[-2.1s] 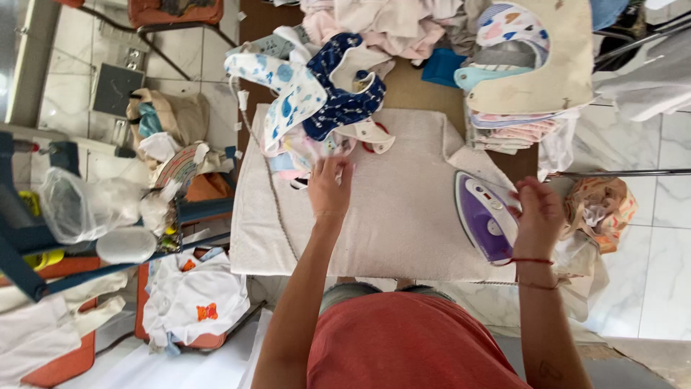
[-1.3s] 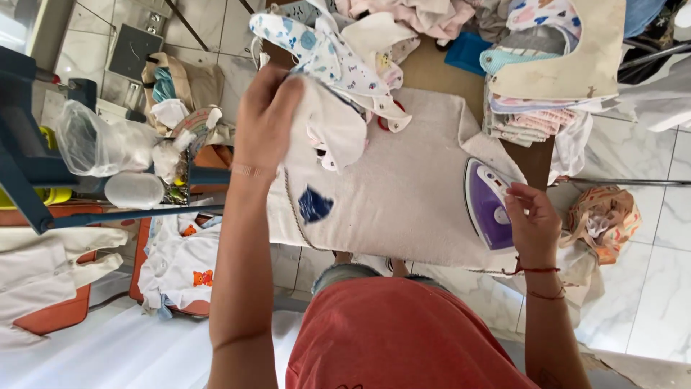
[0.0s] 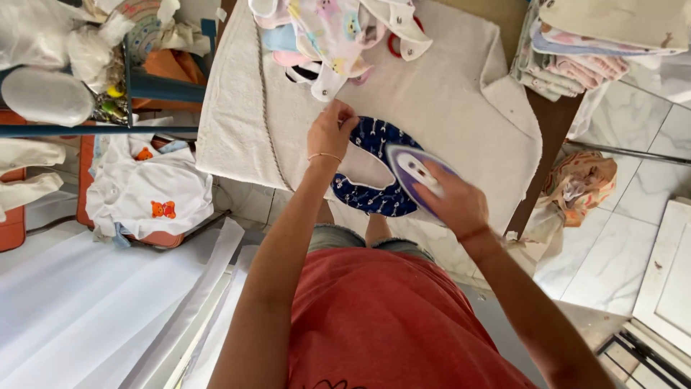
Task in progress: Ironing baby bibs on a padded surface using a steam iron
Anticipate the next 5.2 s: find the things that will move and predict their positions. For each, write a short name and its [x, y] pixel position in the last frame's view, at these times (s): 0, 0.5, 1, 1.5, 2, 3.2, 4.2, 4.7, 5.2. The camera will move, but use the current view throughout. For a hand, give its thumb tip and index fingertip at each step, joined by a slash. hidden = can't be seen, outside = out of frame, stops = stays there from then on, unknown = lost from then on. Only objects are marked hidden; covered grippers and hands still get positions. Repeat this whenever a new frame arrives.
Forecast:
purple and white steam iron: [421, 180] [428, 181] [374, 150] [434, 205] [491, 204] [437, 203] [506, 183] stops
navy fishbone-print bib: [383, 162] [384, 166] [381, 197] [393, 178] [414, 182] [400, 147] [415, 163] [410, 156] [415, 160]
left hand: [357, 119]/[350, 115] [343, 129]/[332, 124] [329, 123]/[326, 123] [370, 134]/[350, 122] [415, 159]/[419, 135] [320, 169]/[312, 161] [377, 189]/[368, 173] [341, 181]/[330, 179] [363, 183]/[362, 182]
right hand: [414, 186]/[422, 163] [424, 191]/[427, 164] [370, 159]/[370, 132] [435, 217]/[439, 188] [493, 202]/[511, 182] [432, 217]/[425, 194] [442, 174]/[455, 172] [394, 199]/[401, 164] [395, 197]/[389, 195]

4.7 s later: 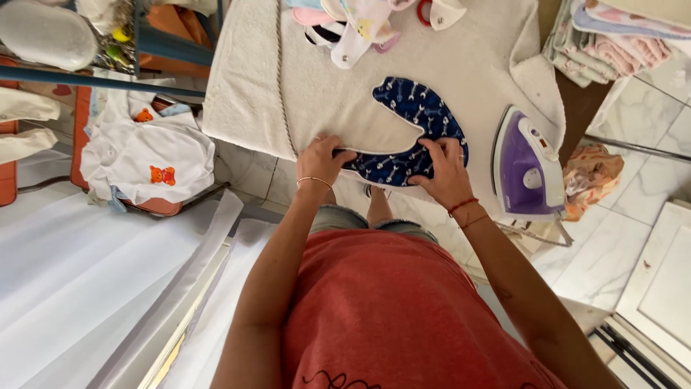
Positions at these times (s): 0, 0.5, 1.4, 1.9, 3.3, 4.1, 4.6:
purple and white steam iron: [529, 165] [529, 165] [529, 165] [529, 165] [455, 169] [388, 167] [503, 179]
left hand: [355, 155]/[344, 152] [379, 158]/[378, 157] [300, 126]/[295, 125] [371, 167]/[359, 161] [368, 148]/[356, 140] [342, 122]/[340, 115] [349, 128]/[342, 126]
right hand: [409, 178]/[421, 141] [410, 175]/[404, 173] [410, 178]/[411, 181] [411, 178]/[412, 181] [436, 181]/[434, 162] [368, 181]/[371, 154] [496, 172]/[513, 155]

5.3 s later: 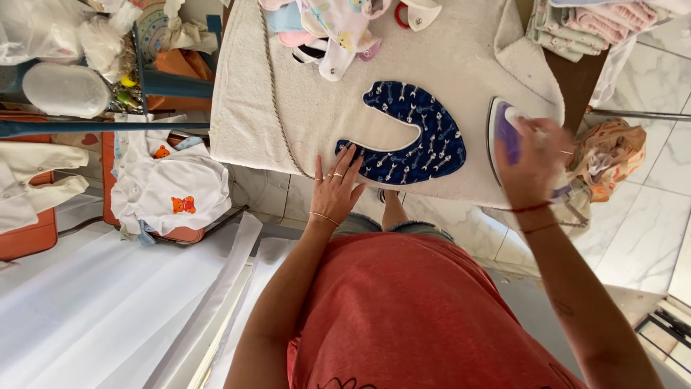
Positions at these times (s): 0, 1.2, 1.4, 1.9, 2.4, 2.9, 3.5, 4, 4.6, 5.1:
purple and white steam iron: [516, 146] [516, 150] [516, 150] [516, 150] [513, 167] [377, 182] [372, 182] [499, 186] [553, 160] [553, 160]
navy fishbone-print bib: [436, 138] [436, 138] [436, 138] [436, 138] [436, 138] [436, 138] [436, 138] [436, 138] [430, 136] [426, 107]
left hand: [366, 181]/[361, 158] [368, 172]/[371, 155] [390, 191]/[375, 148] [411, 196]/[381, 154] [343, 174]/[339, 166] [330, 147]/[323, 148] [322, 181]/[320, 178] [316, 175]/[315, 173] [411, 190]/[383, 152] [316, 141]/[302, 114]
right hand: [506, 133]/[516, 121] [377, 179]/[390, 166] [388, 181]/[399, 149] [445, 189]/[442, 166] [510, 167]/[522, 147] [369, 196]/[367, 168] [366, 196]/[363, 169] [496, 195]/[499, 168] [451, 163]/[472, 154] [457, 86]/[463, 83]

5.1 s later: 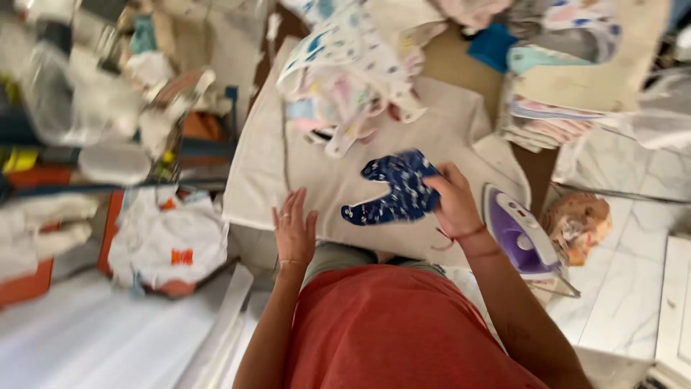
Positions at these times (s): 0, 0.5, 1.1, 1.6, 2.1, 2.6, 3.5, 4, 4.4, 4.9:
purple and white steam iron: [520, 232] [520, 232] [520, 232] [520, 232] [520, 232] [520, 232] [473, 228] [398, 179] [423, 232] [395, 172]
navy fishbone-print bib: [408, 189] [635, 56] [575, 76] stops
white bib with small purple prints: [391, 81] [391, 81] [391, 81] [383, 60] [395, 103] [338, 224] [407, 214] [390, 227] [395, 193] [389, 220]
white bib with blue whale print: [324, 49] [324, 49] [321, 36] [310, 13] [353, 39] [349, 116] stops
left hand: [316, 211]/[305, 188] [341, 156]/[340, 136] [391, 82]/[383, 83] [399, 6]/[391, 1] [423, 84]/[413, 69] [341, 224]/[341, 251] [387, 171]/[377, 165] [371, 135]/[370, 137] [370, 147]/[366, 141] [360, 139]/[360, 133]
right hand: [432, 176]/[437, 174] outside [500, 203]/[504, 194] [471, 216]/[471, 207] [403, 207]/[474, 135] [365, 243]/[356, 202] [475, 234]/[485, 210] [395, 175]/[402, 157] [418, 236]/[427, 214] [392, 172]/[396, 150]

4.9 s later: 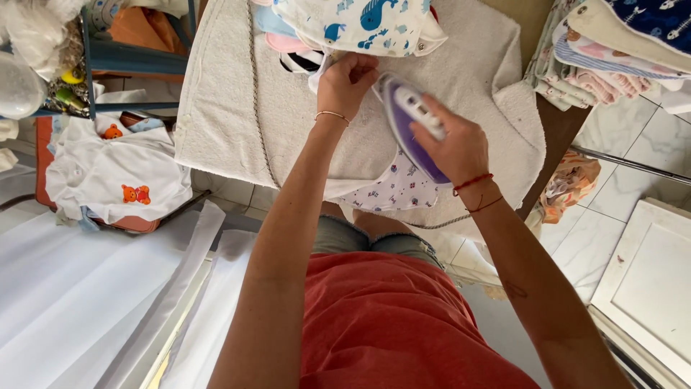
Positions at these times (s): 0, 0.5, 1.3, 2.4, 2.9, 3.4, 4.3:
purple and white steam iron: [416, 125] [440, 213] [416, 214] [387, 215] [447, 215] [458, 185] [539, 190]
white bib with small purple prints: [399, 184] [410, 158] [410, 146] outside stops
left hand: [376, 73]/[377, 65] [331, 196]/[335, 177] [315, 197]/[330, 188] [284, 168]/[281, 165] [321, 170]/[300, 157] [325, 172]/[313, 170] [330, 169]/[316, 143]
right hand: [416, 127]/[425, 96] [432, 231]/[423, 212] [416, 221]/[405, 197] [378, 225]/[371, 197] [434, 221]/[434, 205] [448, 182]/[457, 158] [540, 182]/[580, 160]

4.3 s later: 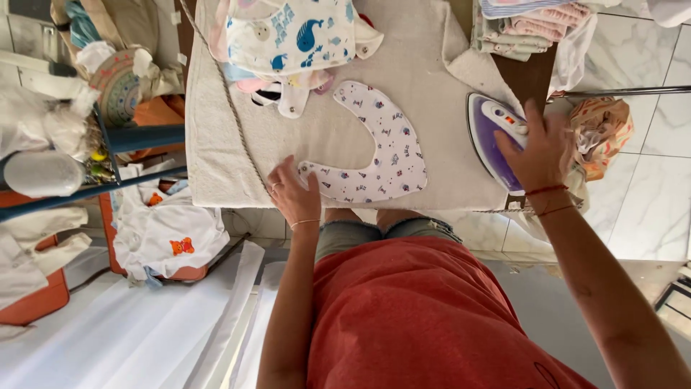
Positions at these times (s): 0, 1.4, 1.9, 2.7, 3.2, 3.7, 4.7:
purple and white steam iron: [501, 140] [516, 146] stops
white bib with blue whale print: [294, 38] [294, 38] outside outside outside stops
plain cream bib: hidden outside outside outside [335, 9] [334, 29] [352, 113]
left hand: [310, 177]/[292, 159] outside [327, 74]/[326, 37] outside outside outside [379, 158]/[379, 144]
right hand: [501, 133]/[529, 101] outside [506, 96]/[511, 76] [491, 141]/[487, 129] [478, 162]/[473, 149] [455, 157]/[445, 146] [454, 155]/[458, 122]

